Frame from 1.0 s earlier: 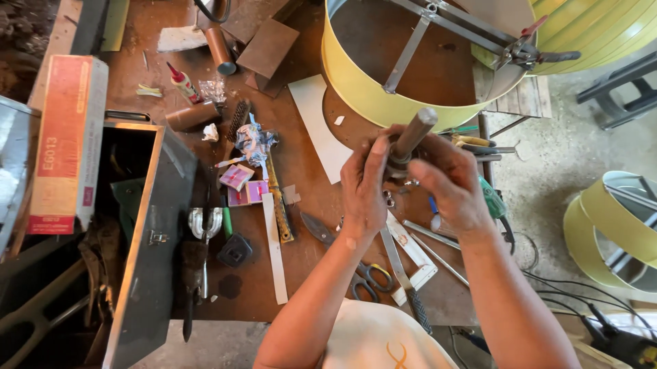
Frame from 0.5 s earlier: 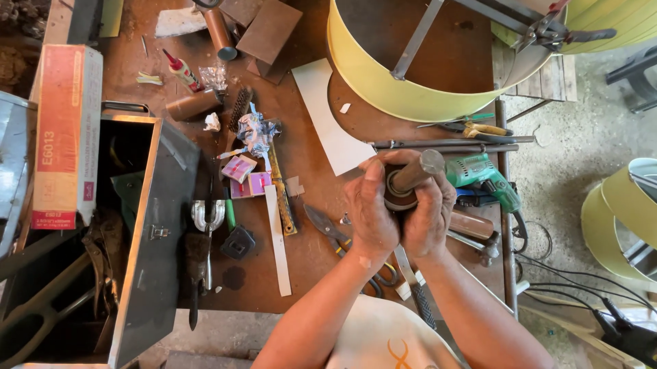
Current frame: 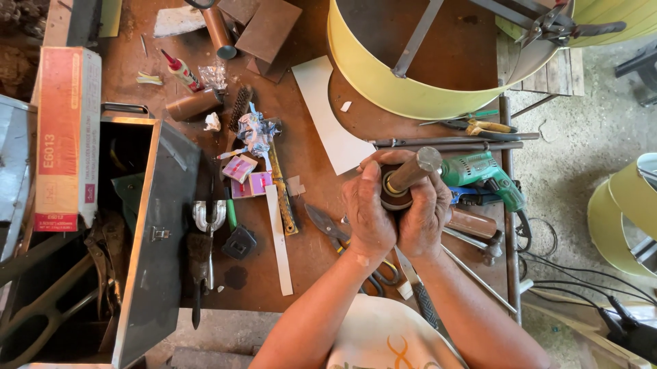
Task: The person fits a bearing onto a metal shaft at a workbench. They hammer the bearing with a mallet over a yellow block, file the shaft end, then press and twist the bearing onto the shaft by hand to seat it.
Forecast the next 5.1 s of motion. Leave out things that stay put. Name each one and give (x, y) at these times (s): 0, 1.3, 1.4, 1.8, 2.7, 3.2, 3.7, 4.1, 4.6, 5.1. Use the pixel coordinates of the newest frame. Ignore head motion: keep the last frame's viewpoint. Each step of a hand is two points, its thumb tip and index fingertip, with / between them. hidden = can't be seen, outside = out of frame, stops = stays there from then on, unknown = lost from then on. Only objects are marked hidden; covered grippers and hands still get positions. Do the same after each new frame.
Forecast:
metal shaft: (411, 172) (408, 199) (411, 195) (416, 217) (399, 196) (399, 205) (408, 181) (414, 170) (400, 180) (405, 182)
round steel ball bearing: (395, 189) (390, 198) (393, 195) (398, 208) (382, 199) (381, 207) (393, 202) (396, 194) (417, 159) (430, 159)
left hand: (369, 170)/(401, 179) (416, 223)/(418, 169) (423, 209)/(403, 168) (436, 219)/(410, 176) (414, 210)/(394, 167) (416, 221)/(362, 183) (413, 224)/(345, 172) (430, 222)/(364, 160) (407, 184)/(396, 173) (401, 204)/(389, 177)
right hand: (421, 170)/(389, 163) (418, 211)/(402, 169) (416, 206)/(410, 174) (408, 234)/(409, 205) (395, 214)/(392, 184) (393, 217)/(395, 197) (408, 188)/(408, 168) (412, 177)/(415, 159) (446, 141)/(450, 126) (435, 193)/(454, 150)

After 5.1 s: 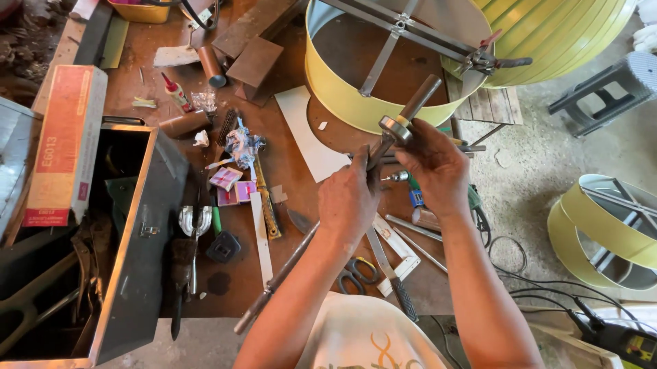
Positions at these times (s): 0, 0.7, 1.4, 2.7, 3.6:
metal shaft: (378, 153) (391, 175) (392, 175) (417, 133) (359, 120)
round steel ball bearing: (395, 130) (413, 153) (424, 138) (420, 151) (359, 147)
left hand: (376, 171)/(365, 151) (395, 193)/(389, 174) (391, 194)/(381, 191) (398, 179)/(400, 159) (371, 169)/(371, 164)
right hand: (402, 156)/(413, 123) (419, 168)/(453, 104) (450, 141)/(461, 90) (407, 177)/(435, 116) (383, 198)/(445, 113)

